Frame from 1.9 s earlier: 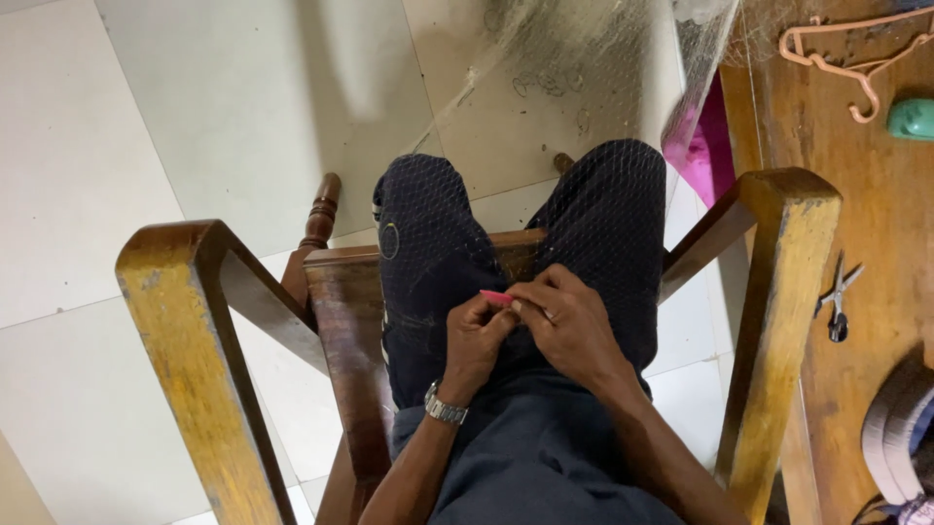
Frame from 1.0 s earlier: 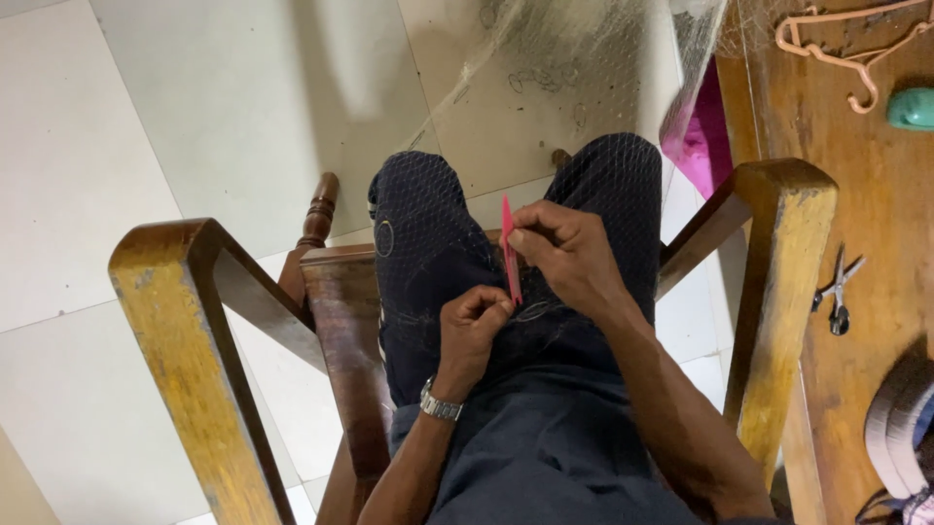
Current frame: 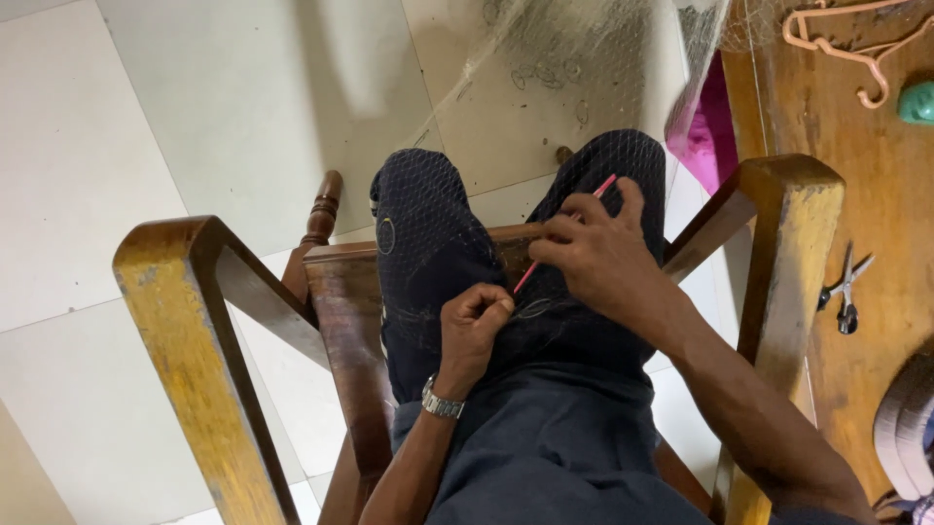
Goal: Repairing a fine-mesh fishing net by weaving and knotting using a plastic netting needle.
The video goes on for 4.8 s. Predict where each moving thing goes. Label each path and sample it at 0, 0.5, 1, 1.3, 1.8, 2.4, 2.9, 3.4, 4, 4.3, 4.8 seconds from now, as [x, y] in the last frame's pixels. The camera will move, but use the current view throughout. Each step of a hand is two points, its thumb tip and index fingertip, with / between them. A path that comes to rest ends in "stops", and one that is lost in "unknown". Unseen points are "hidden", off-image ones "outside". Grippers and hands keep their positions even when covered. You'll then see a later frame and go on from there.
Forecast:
pink plastic netting needle: [563, 235] [509, 297] [287, 512] [244, 516] [237, 480] [202, 432] [238, 418] [531, 300] [549, 303] [540, 307] [539, 306]
left hand: [511, 302]/[513, 303] [509, 300]/[512, 302] [499, 305]/[503, 316] [494, 309]/[500, 319] [482, 309]/[489, 303] [460, 308]/[492, 334] [478, 316]/[489, 322] [483, 299]/[492, 307] stops
right hand: [545, 244]/[539, 256] [508, 303]/[479, 300] [318, 476]/[281, 485] [278, 499]/[240, 480] [275, 470]/[242, 433] [255, 424]/[220, 395] [291, 410]/[270, 407] [563, 304]/[543, 298] [585, 307]/[569, 300] [572, 306]/[554, 298] [571, 306]/[556, 299]

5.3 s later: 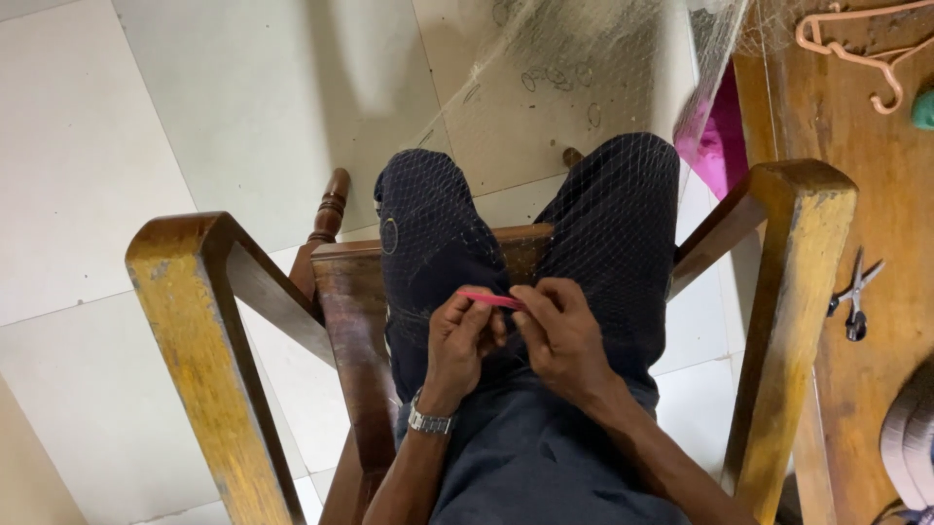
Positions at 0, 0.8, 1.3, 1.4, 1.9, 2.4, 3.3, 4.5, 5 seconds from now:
pink plastic netting needle: [499, 300] [489, 308] [428, 386] [392, 429] [288, 342] [542, 82] [442, 91] [198, 396] [202, 392]
fine-mesh translucent fishing net: [555, 141] [551, 142] [549, 144] [552, 144] [547, 144] [531, 153] [582, 65] [548, 146] [547, 145]
left hand: [485, 299]/[496, 305] [487, 300]/[496, 307] [489, 307]/[497, 317] [487, 306]/[496, 314] [479, 307]/[492, 313] [495, 314]/[494, 310] [501, 310]/[503, 302] [475, 305]/[475, 299] [450, 293]/[489, 312]
right hand: [524, 307]/[516, 288] [524, 307]/[508, 296] [459, 355]/[446, 349] [432, 382]/[418, 380] [361, 341]/[337, 339] [554, 13]/[546, 22] [481, 131]/[465, 137] [255, 381]/[242, 378] [259, 372]/[241, 376]

